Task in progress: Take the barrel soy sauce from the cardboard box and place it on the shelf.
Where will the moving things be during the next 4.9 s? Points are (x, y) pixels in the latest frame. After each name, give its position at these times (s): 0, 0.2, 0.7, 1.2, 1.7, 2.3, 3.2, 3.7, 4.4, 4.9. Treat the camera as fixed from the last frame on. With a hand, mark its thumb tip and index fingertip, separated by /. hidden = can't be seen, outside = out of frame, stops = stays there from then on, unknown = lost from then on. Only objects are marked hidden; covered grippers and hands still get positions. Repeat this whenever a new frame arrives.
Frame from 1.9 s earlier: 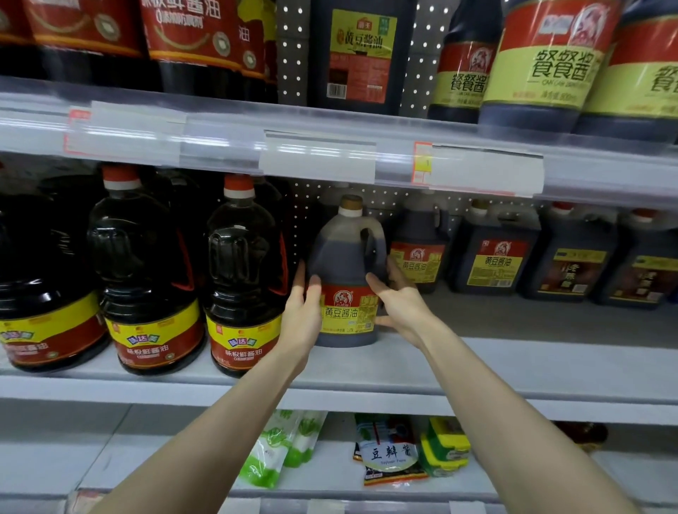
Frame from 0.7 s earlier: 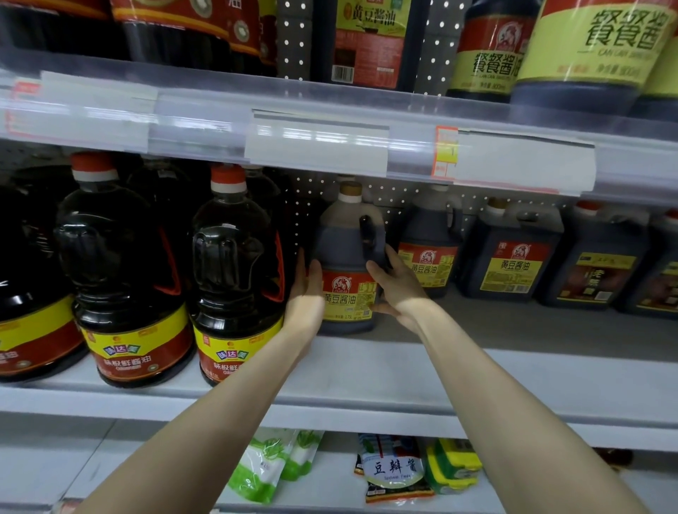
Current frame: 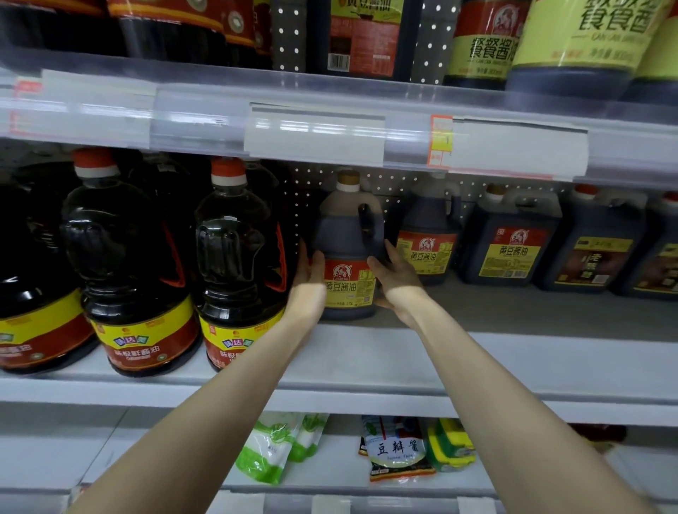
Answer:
rounded soy sauce jug with gold cap: hidden hidden hidden outside outside outside outside outside outside (527, 365)
left hand: (316, 248)/(298, 232) (323, 269)/(314, 251) (357, 377)/(343, 345) outside outside outside outside outside outside/(477, 422) (499, 382)/(439, 297)
right hand: (368, 255)/(385, 237) (375, 266)/(388, 249) (408, 353)/(408, 334) outside outside outside outside outside outside/(654, 415) (538, 260)/(523, 250)

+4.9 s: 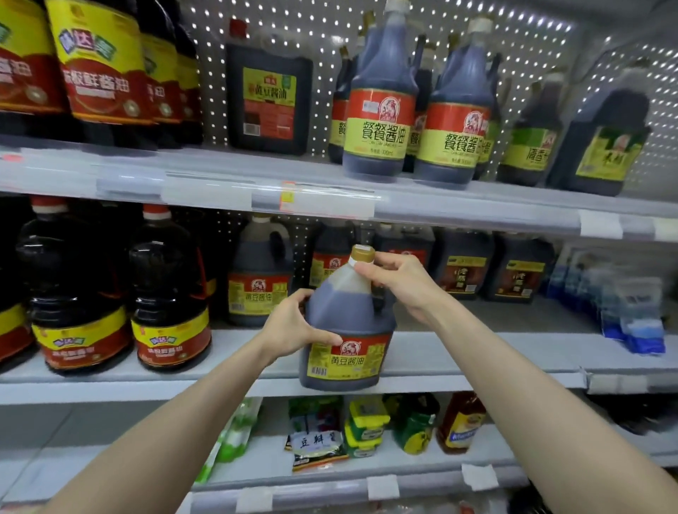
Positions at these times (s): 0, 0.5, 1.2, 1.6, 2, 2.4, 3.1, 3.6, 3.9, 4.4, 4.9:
rounded soy sauce jug with gold cap: (349, 325) (346, 301) (345, 300) (342, 294) (340, 287) (337, 280) (334, 276) stops
left hand: (344, 343)/(317, 294) (344, 310)/(325, 287) (333, 293)/(324, 286) (330, 288)/(316, 274) (328, 283)/(312, 269) (326, 273)/(313, 260) (325, 269)/(312, 257) (325, 267)/(312, 254) (325, 267)/(312, 255) (325, 277)/(314, 271) (336, 364)/(325, 349)
right hand: (353, 263)/(350, 258) (359, 249)/(355, 240) (367, 281)/(381, 266) (364, 278)/(381, 263) (359, 272)/(376, 258) (356, 266)/(372, 252) (353, 262)/(367, 248) (352, 259)/(367, 246) (353, 259)/(367, 245) (361, 269)/(373, 257) (368, 343)/(371, 331)

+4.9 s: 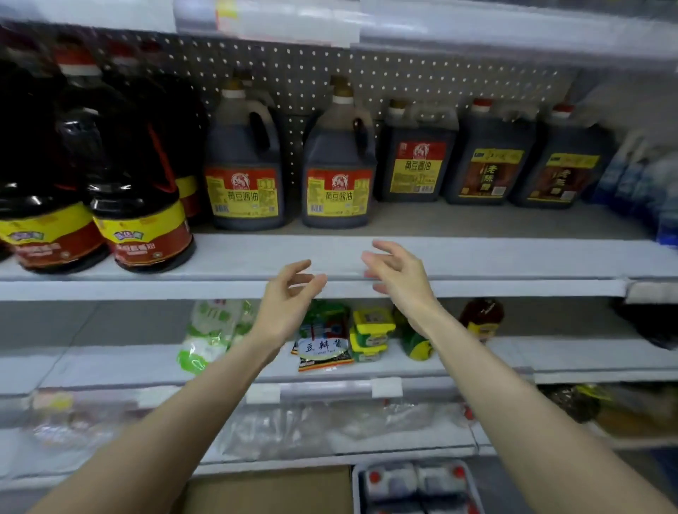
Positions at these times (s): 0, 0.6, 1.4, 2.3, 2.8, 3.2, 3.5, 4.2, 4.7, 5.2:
square soy sauce jug with gold cap: hidden outside outside outside (370, 489) (436, 329) (489, 262) (483, 213) (471, 211) (471, 215)
left hand: (323, 272)/(313, 257) (313, 477)/(306, 465) outside outside outside/(339, 443) (421, 339)/(389, 251) (477, 268)/(442, 196) (478, 215)/(449, 184) (460, 204)/(430, 183) (452, 189)/(431, 180)
right hand: (362, 250)/(369, 238) (352, 463)/(354, 456) outside outside (360, 477)/(394, 492) (454, 257)/(476, 264) (514, 175)/(525, 181) (485, 162)/(483, 155) (498, 163)/(505, 138) (503, 180)/(507, 185)

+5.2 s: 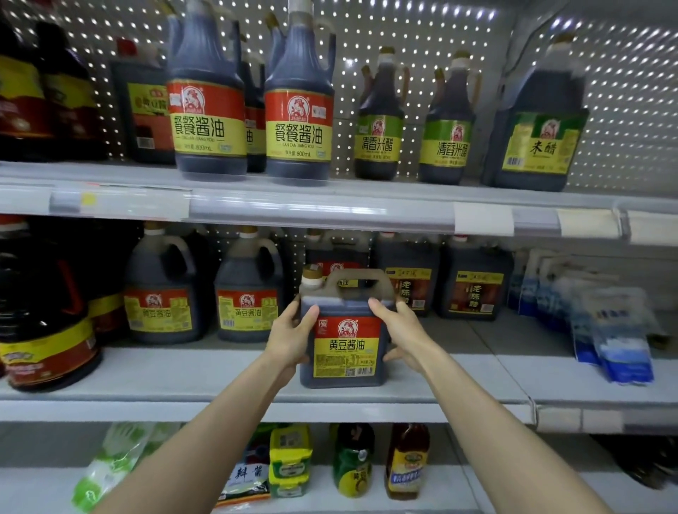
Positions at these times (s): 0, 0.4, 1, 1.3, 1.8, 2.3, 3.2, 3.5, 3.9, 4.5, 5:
square soy sauce jug with gold cap: (345, 330) (346, 326) (343, 326) (339, 317) (334, 302) (334, 296) (334, 291) stops
left hand: (317, 307)/(310, 297) (315, 304)/(302, 293) (314, 303)/(302, 294) (309, 297)/(298, 285) (307, 287)/(298, 278) (307, 280)/(303, 272) (308, 275)/(306, 270) (308, 275)/(309, 269) (308, 275)/(310, 269) (313, 312)/(300, 295) (309, 312)/(299, 296)
right hand: (367, 298)/(390, 299) (368, 293)/(385, 294) (371, 301)/(383, 306) (366, 293)/(380, 294) (360, 279)/(371, 280) (358, 273)/(369, 277) (355, 269)/(363, 275) (355, 268)/(365, 273) (357, 268)/(366, 271) (355, 309)/(369, 301) (356, 310)/(369, 304)

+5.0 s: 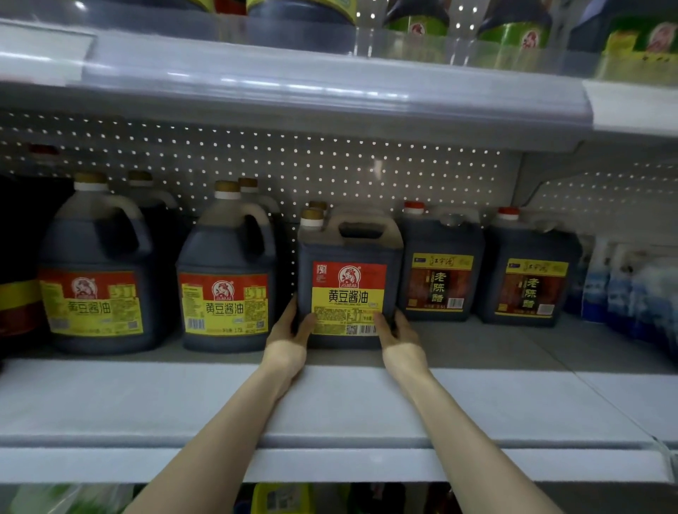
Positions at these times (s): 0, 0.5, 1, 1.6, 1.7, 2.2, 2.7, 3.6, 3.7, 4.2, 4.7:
left hand: (312, 311)/(297, 291) (311, 311)/(297, 292) (312, 315)/(297, 300) outside outside outside outside outside outside outside unknown
right hand: (377, 308)/(393, 303) (376, 310)/(391, 304) (373, 311)/(388, 296) outside outside outside outside outside outside outside outside

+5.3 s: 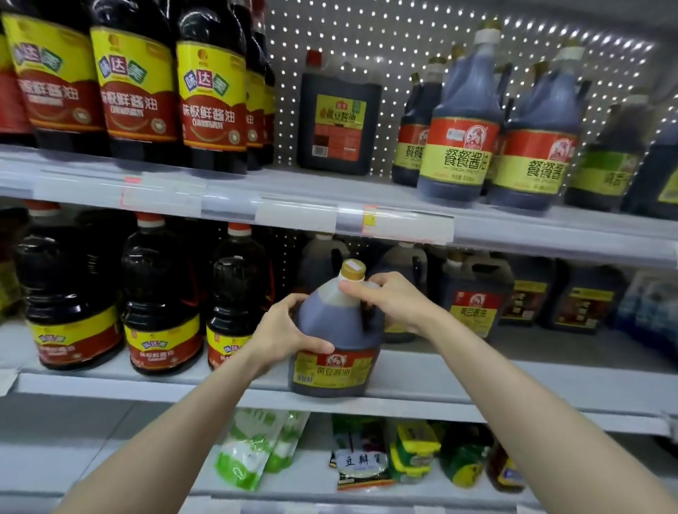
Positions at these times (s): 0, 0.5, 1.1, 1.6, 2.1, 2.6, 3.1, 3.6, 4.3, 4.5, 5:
rounded soy sauce jug with gold cap: (338, 334) (312, 325) (310, 321) (312, 321) (315, 321) (316, 315) stops
left hand: (333, 355)/(314, 304) (307, 332)/(285, 293) (297, 322)/(275, 292) (284, 333)/(286, 330) (290, 345)/(285, 327) (290, 354)/(287, 334) stops
right hand: (338, 282)/(364, 300) (307, 266)/(324, 274) (316, 277)/(333, 274) (329, 329)/(337, 313) (332, 340)/(339, 328) (334, 344)/(341, 328) stops

